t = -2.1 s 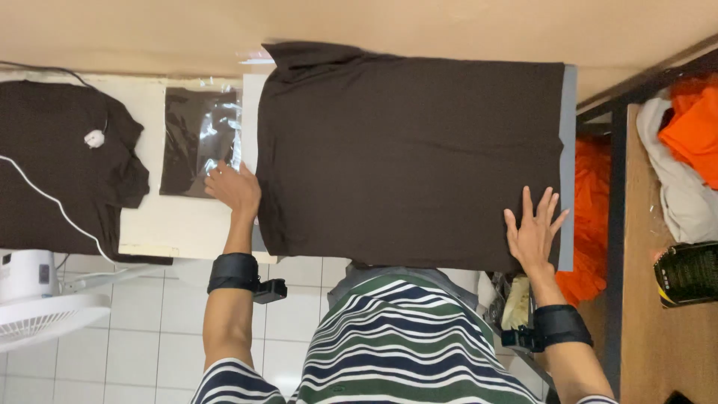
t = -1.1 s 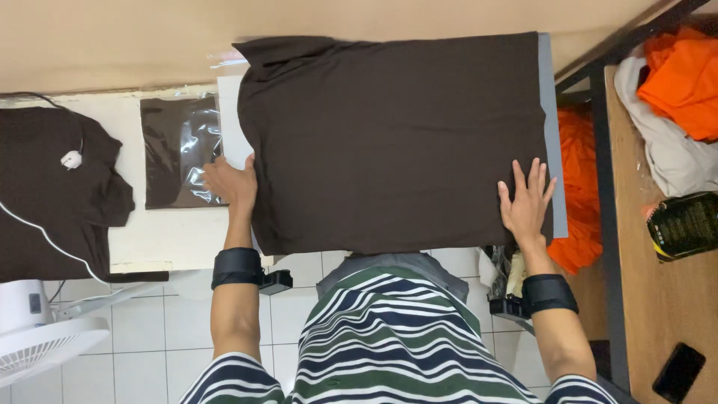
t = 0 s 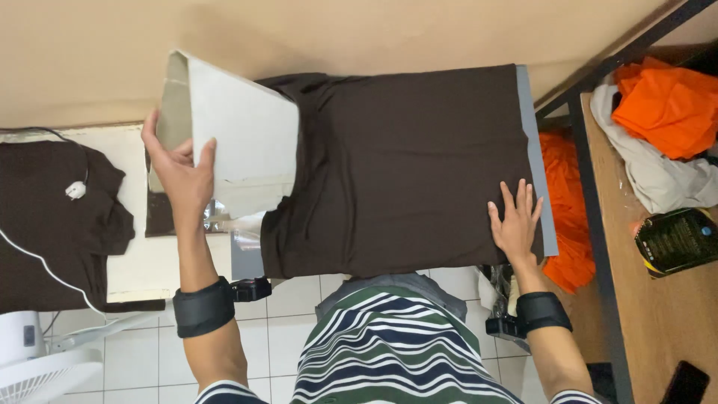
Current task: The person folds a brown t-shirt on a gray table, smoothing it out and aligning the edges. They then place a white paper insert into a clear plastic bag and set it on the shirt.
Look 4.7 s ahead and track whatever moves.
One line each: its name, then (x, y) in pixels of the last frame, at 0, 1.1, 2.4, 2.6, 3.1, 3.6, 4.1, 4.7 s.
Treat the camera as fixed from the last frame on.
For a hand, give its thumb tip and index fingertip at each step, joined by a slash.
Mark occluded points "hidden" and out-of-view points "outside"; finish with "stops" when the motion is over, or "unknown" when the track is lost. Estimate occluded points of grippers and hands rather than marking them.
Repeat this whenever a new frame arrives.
white cardboard folding template: (233, 140) (267, 144) (65, 205) (57, 241) (54, 214) (89, 163) (84, 188) (105, 159)
left hand: (212, 140)/(159, 110) (238, 178)/(239, 174) (43, 196)/(34, 200) (28, 222)/(11, 220) (33, 210)/(23, 213) (47, 156)/(29, 155) (52, 176)/(35, 175) (66, 145)/(52, 146)
right hand: (490, 205)/(504, 184) (486, 184)/(499, 165) (335, 122)/(326, 104) (397, 129)/(394, 112) (450, 156)/(452, 142) (441, 163)/(446, 147) (443, 175)/(448, 160) (442, 191)/(446, 179)

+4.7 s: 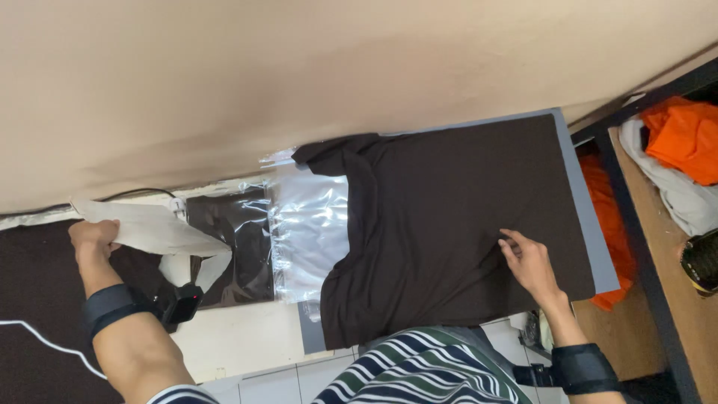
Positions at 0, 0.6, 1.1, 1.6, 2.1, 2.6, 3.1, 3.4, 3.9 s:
white cardboard folding template: (159, 232) (156, 228) (438, 173) (471, 226) stops
brown t-shirt: (454, 228) (454, 228) (454, 228) (483, 232) (474, 227) (452, 229) stops
folded brown shirt in clear bag: (236, 245) (236, 245) (236, 245) (236, 245) (236, 245) (236, 245) (239, 238) (239, 274) (233, 271)
left hand: (116, 220)/(100, 221) (123, 202)/(100, 215) (355, 166)/(349, 157) (369, 202)/(356, 206) (345, 185)/(334, 185) (254, 230)/(252, 231) (275, 267)/(242, 251) (286, 292)/(249, 284) (257, 284)/(217, 287)
right hand: (501, 242)/(502, 229) (503, 238)/(501, 225) (498, 227)/(502, 208) (536, 233)/(543, 207) (539, 229)/(546, 202) (539, 228)/(546, 203) (544, 223)/(553, 199) stops

